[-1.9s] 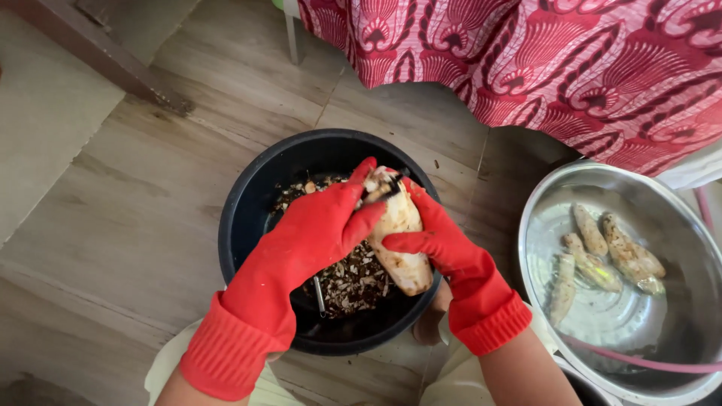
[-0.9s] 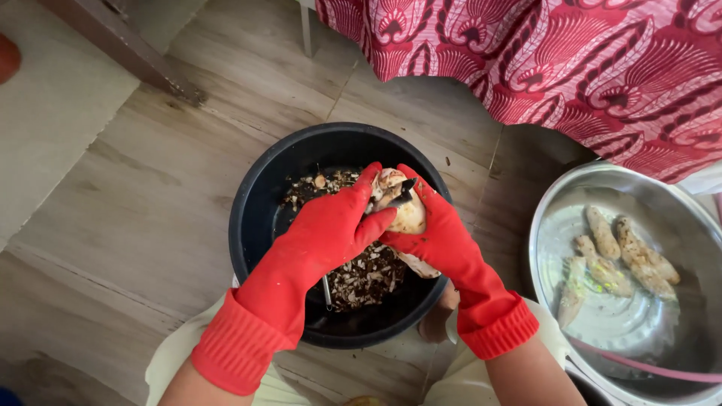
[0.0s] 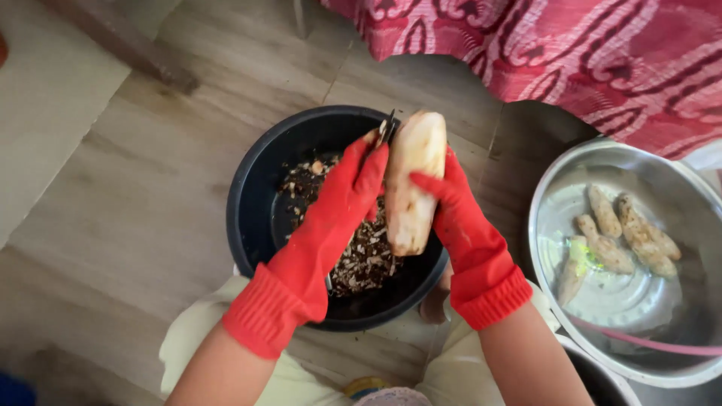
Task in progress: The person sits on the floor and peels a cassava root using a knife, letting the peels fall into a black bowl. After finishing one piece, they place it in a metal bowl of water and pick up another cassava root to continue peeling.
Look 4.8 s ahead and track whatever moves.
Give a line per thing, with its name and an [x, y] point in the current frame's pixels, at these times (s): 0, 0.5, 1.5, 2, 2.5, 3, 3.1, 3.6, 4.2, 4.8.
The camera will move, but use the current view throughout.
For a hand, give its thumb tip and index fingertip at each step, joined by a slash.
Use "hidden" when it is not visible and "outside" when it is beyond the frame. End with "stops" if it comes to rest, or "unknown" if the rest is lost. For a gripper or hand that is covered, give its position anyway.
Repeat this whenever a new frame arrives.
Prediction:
large peeled white cassava root: [414, 183] [457, 165] [455, 162] [448, 169] [442, 167] [440, 157] [450, 154] [463, 153] [457, 157] [428, 167]
yellow-handled peeling knife: [384, 135] [417, 221] [413, 185] [427, 217] [418, 205] [412, 198] [417, 210] [423, 224] [429, 199] [414, 210]
left hand: [388, 148]/[382, 137] [423, 242]/[413, 188] [421, 186]/[412, 202] [433, 236]/[423, 196] [424, 225]/[413, 188] [427, 210]/[419, 170] [420, 229]/[410, 178] [429, 240]/[408, 182] [444, 214]/[414, 192] [418, 229]/[399, 178]
right hand: [406, 170]/[424, 134] [510, 131]/[453, 128] [492, 141]/[444, 134] [488, 137]/[432, 134] [478, 134]/[422, 140] [483, 137]/[428, 129] [495, 130]/[439, 124] [493, 132]/[447, 137] [477, 136]/[440, 143] [457, 135]/[406, 150]

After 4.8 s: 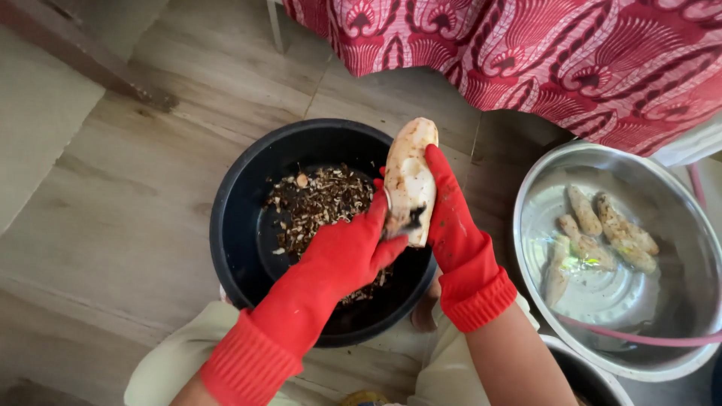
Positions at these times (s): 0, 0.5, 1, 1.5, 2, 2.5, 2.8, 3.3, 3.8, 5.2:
large peeled white cassava root: [411, 180] [407, 192] [393, 208] [381, 211] [373, 194] [416, 182] [439, 176] [476, 169] [421, 186] [547, 273]
yellow-handled peeling knife: [398, 224] [391, 217] [361, 154] [362, 184] [352, 175] [312, 253] [313, 252] [318, 274] [400, 185] [349, 218]
left hand: [403, 243]/[383, 192] [391, 240]/[378, 183] [365, 166]/[356, 134] [368, 202]/[347, 153] [360, 180]/[350, 161] [336, 218]/[328, 213] [348, 212]/[339, 214] [362, 226]/[349, 216] [399, 207]/[385, 171] [347, 231]/[331, 221]
right hand: [437, 148]/[389, 164] [432, 161]/[379, 171] [404, 172]/[358, 181] [336, 234]/[367, 167] [348, 240]/[374, 165] [451, 147]/[398, 160] [487, 155]/[414, 143] [478, 146]/[432, 125] [448, 166]/[401, 156] [561, 259]/[547, 260]

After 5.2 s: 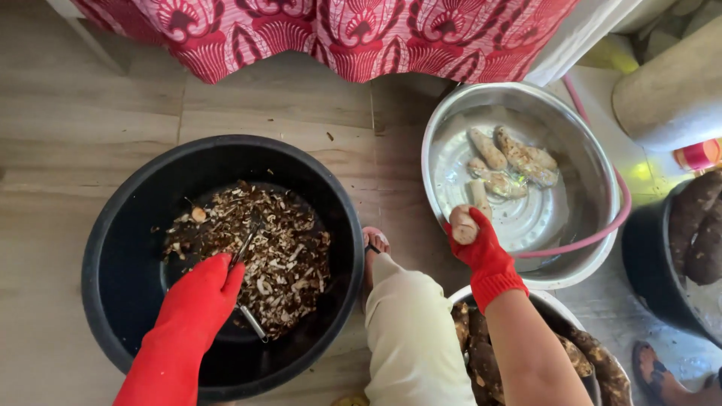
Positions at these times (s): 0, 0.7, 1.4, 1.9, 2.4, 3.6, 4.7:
large peeled white cassava root: [464, 223] [468, 208] stops
yellow-handled peeling knife: [241, 248] [232, 267] [260, 316] [283, 307] hidden [139, 262] [138, 240]
tapered brown unpeeled cassava root: hidden hidden hidden hidden [559, 376] [251, 241] [237, 234]
left hand: [239, 265]/[225, 257] [236, 277]/[224, 265] [269, 321]/[267, 320] [294, 319]/[287, 314] [287, 306]/[279, 299] [173, 299]/[128, 204] [169, 266]/[119, 182]
right hand: [472, 207]/[461, 210] [472, 287]/[483, 283] [495, 386]/[502, 368] unknown

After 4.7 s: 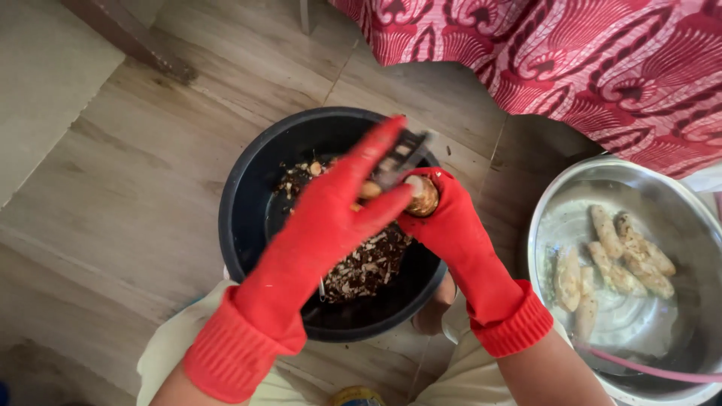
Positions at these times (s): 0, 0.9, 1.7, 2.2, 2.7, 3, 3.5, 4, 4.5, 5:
yellow-handled peeling knife: [397, 164] [394, 157] [410, 170] [419, 178] [423, 186] [420, 177] [422, 182] [425, 188] [432, 195] [417, 161]
tapered brown unpeeled cassava root: [419, 196] [444, 172] [437, 182] [432, 189] [435, 192] [430, 190] [432, 189] [434, 182] [431, 173] [429, 187]
left hand: [413, 193]/[405, 116] [434, 209]/[394, 105] [417, 193]/[417, 125] [455, 245]/[431, 133] [459, 243]/[435, 141] [438, 237]/[426, 134] [451, 237]/[429, 142] [443, 228]/[429, 154] [436, 213]/[440, 170] [435, 219]/[425, 123]
right hand: [399, 213]/[397, 185] [507, 138]/[478, 144] [450, 148]/[424, 146] [449, 150]/[413, 148] [442, 150]/[416, 154] [442, 156]/[435, 158] [445, 152]/[411, 154] [455, 158]/[429, 150] [459, 162]/[445, 157] [440, 153]/[417, 148]

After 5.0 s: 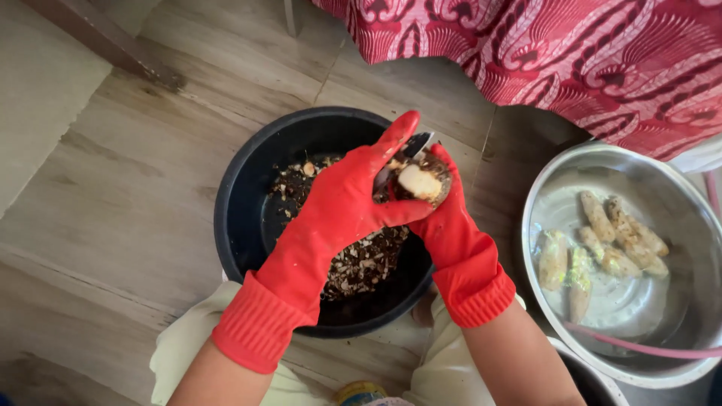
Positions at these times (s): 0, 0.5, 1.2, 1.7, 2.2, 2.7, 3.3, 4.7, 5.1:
yellow-handled peeling knife: [406, 156] [423, 160] [416, 170] [419, 171] [420, 156] [420, 164] [343, 157] [335, 124] [351, 132]
tapered brown unpeeled cassava root: [421, 180] [423, 184] [426, 180] [429, 177] [424, 176] [427, 174] [428, 168] [390, 202] [396, 208]
left hand: [426, 211]/[412, 117] [439, 225]/[429, 130] [443, 200]/[419, 138] [440, 192]/[424, 140] [442, 196]/[419, 123] [438, 189]/[423, 131] [349, 183]/[330, 125] [320, 137]/[314, 135] [343, 139]/[329, 151]
right hand: [430, 147]/[407, 143] [425, 154]/[408, 157] [427, 159]/[413, 153] [430, 162]/[421, 150] [435, 173]/[433, 157] [433, 175]/[434, 157] [454, 143]/[423, 135] [420, 177]/[382, 197] [413, 192]/[378, 214]

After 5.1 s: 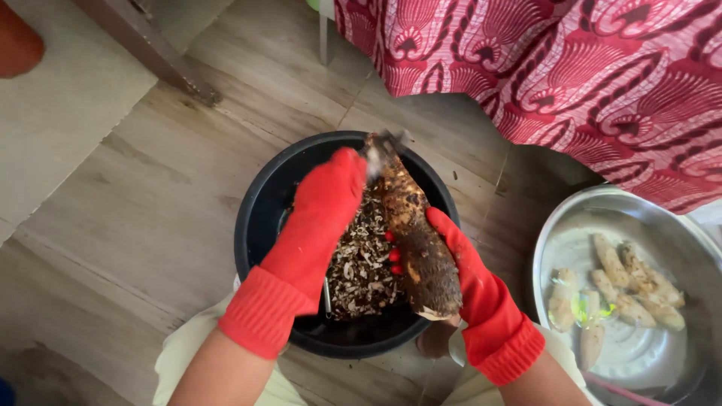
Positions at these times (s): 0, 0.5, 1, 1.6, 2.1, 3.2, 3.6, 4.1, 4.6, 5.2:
yellow-handled peeling knife: [378, 157] [405, 236] [383, 164] [391, 191] [362, 141] [415, 213] [367, 144] [383, 167] [379, 188] [359, 161]
tapered brown unpeeled cassava root: [414, 231] [408, 219] [406, 228] [410, 209] [407, 228] [416, 217] [407, 228] [408, 219] [402, 223] [396, 216]
left hand: [370, 162]/[355, 172] [383, 225]/[380, 238] [371, 169]/[357, 179] [370, 189]/[377, 203] [344, 148]/[339, 150] [404, 221]/[393, 230] [349, 150]/[344, 152] [370, 176]/[364, 189] [360, 191]/[354, 191] [347, 167]/[342, 168]
right hand: [432, 217]/[396, 235] [423, 202]/[397, 218] [409, 215]/[405, 194] [445, 195]/[412, 192] [395, 262]/[411, 205] [398, 252]/[422, 187] [381, 286]/[399, 200] [384, 270]/[407, 191] [382, 270]/[404, 195] [385, 268]/[408, 203]

